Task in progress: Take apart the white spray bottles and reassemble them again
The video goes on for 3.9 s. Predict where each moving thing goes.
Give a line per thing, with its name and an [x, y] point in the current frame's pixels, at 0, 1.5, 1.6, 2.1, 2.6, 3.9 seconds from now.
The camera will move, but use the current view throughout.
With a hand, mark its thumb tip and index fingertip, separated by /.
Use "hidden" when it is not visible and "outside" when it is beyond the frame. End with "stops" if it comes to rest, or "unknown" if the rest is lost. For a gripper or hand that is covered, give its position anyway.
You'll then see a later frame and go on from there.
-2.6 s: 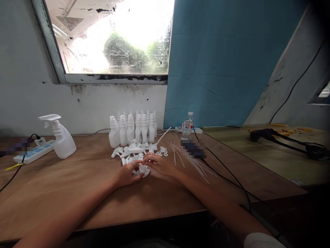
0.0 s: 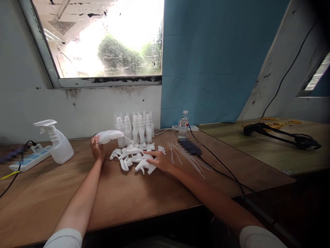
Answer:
white plastic bottle body: [107, 136] [152, 161] [153, 164] [147, 166] [142, 162] [144, 163]
white trigger spray head: [146, 165] [160, 119] [157, 125] [147, 131] [143, 130] [143, 130]
left hand: [101, 142]/[100, 136] [145, 172]/[141, 168] [148, 176]/[142, 172] [139, 130]/[139, 129] [143, 128]/[142, 128] [143, 128]/[141, 129]
right hand: [148, 160]/[143, 153] [161, 128]/[157, 127] [157, 132]/[154, 131] [145, 140]/[144, 136] [141, 138]/[141, 134] [139, 138]/[138, 139]

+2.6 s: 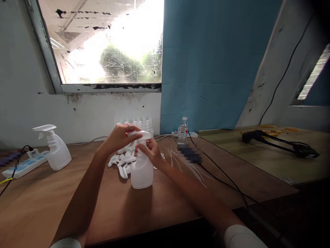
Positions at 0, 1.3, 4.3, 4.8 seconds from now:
white plastic bottle body: [142, 169] [143, 171] [66, 154] [66, 154]
white trigger spray head: [143, 137] [144, 138] [55, 130] [55, 130]
left hand: [143, 135]/[142, 135] [143, 135]/[141, 136] [93, 160]/[93, 157] [111, 164]/[113, 163]
right hand: [141, 145]/[141, 141] [139, 145]/[138, 145] outside [239, 140]/[245, 143]

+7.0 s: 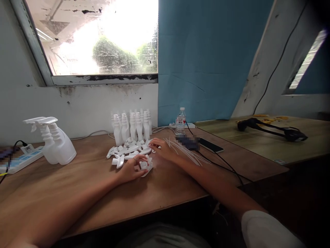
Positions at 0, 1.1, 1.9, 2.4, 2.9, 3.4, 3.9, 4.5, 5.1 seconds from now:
thin white dip tube: hidden hidden [166, 144] [163, 136] [153, 130] [154, 130] [152, 131] [145, 140] [144, 144]
left hand: [147, 170]/[146, 161] [147, 170]/[143, 169] [146, 170]/[145, 168] [148, 172]/[146, 168] [148, 171]/[145, 167] [148, 172]/[148, 165] [149, 172]/[149, 165] [149, 172]/[150, 166] [149, 170]/[147, 168]
right hand: [149, 146]/[149, 148] [147, 168]/[146, 168] [170, 149]/[171, 149] [164, 139]/[165, 132] [150, 149]/[149, 148] [149, 151]/[149, 151] [148, 152]/[148, 151] [144, 158]/[146, 159] [143, 161]/[149, 163]

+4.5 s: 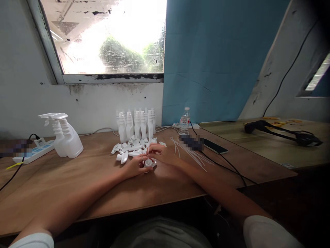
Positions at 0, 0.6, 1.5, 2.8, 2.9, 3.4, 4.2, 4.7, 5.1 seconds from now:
white trigger spray head: [150, 163] [148, 163] [147, 160] [170, 132] [173, 126] [176, 122] [176, 124] [154, 122] [144, 122]
thin white dip tube: [149, 138] [148, 142] [142, 134] [159, 124] [161, 122] [161, 120] hidden hidden hidden
white plastic bottle body: [122, 130] [122, 130] [120, 125] [138, 125] [135, 125] [132, 133] [145, 152] [148, 153] [145, 154]
left hand: [152, 169]/[153, 163] [152, 167]/[150, 165] [119, 134]/[117, 130] [125, 127]/[131, 120] [124, 129]/[127, 121] [126, 135]/[128, 131] [140, 154]/[137, 147] [154, 133]/[153, 115] [139, 120]/[142, 118]
right hand: [148, 155]/[150, 156] [147, 158]/[152, 160] [147, 163]/[145, 151] [171, 125]/[163, 127] [172, 121]/[165, 119] [175, 124]/[170, 116] [167, 127]/[164, 128] [150, 129]/[151, 127] [141, 132]/[140, 131]

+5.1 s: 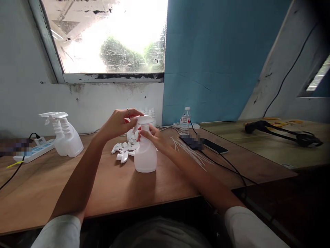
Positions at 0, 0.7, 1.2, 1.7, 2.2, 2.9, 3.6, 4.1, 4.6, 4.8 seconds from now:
white trigger spray head: [145, 121] [146, 121] [148, 123] [148, 123] [146, 123] [150, 122] [149, 123] [87, 88] [73, 108] [74, 112]
white plastic bottle body: [145, 154] [146, 155] [147, 156] [148, 157] [149, 158] [151, 159] [150, 160] [118, 127] [84, 136] [84, 139]
left hand: [140, 119]/[143, 117] [143, 121]/[141, 121] [145, 122]/[143, 122] [145, 122]/[142, 122] [139, 127]/[145, 121] [143, 130]/[144, 132] [143, 132]/[145, 132] [90, 97]/[87, 97] [76, 113]/[73, 114] [78, 117]/[74, 118]
right hand: [142, 132]/[141, 130] [146, 129]/[142, 134] [146, 129]/[143, 134] [145, 130]/[144, 135] [149, 130]/[146, 133] [152, 130]/[147, 132] [153, 130]/[146, 133] [160, 134]/[154, 139] [161, 137]/[159, 146] [160, 138]/[159, 146]

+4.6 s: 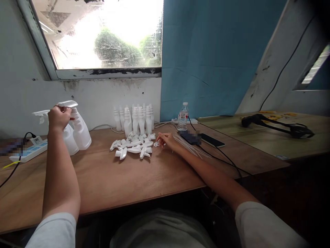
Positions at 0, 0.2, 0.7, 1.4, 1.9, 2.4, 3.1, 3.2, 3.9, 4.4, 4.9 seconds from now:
white trigger spray head: [68, 105] [69, 110] [67, 113] stops
white trigger spray head: [121, 154] [121, 154] [121, 154] [121, 154] [122, 154] [123, 157] [141, 161] stops
small white ring gasket: [156, 145] [156, 145] [156, 145] [156, 145] [156, 144] [157, 142] [145, 156] [142, 156] hidden hidden hidden
left hand: [71, 111]/[68, 112] [73, 115]/[70, 115] [70, 119]/[63, 117] [73, 98]/[68, 97] [126, 152]/[117, 155] [124, 159]/[121, 155] [142, 165]/[142, 155] [142, 165]/[141, 155] [143, 164]/[140, 162] [143, 164]/[141, 158] [143, 163]/[144, 160]
right hand: [159, 133]/[158, 141] [158, 134]/[158, 142] [158, 134]/[158, 143] [158, 138]/[158, 142] [156, 145]/[155, 145] [157, 142]/[157, 143] [146, 156]/[145, 157] [146, 158]/[143, 159] [144, 161]/[142, 161] [158, 139]/[158, 140] [173, 146]/[172, 143]

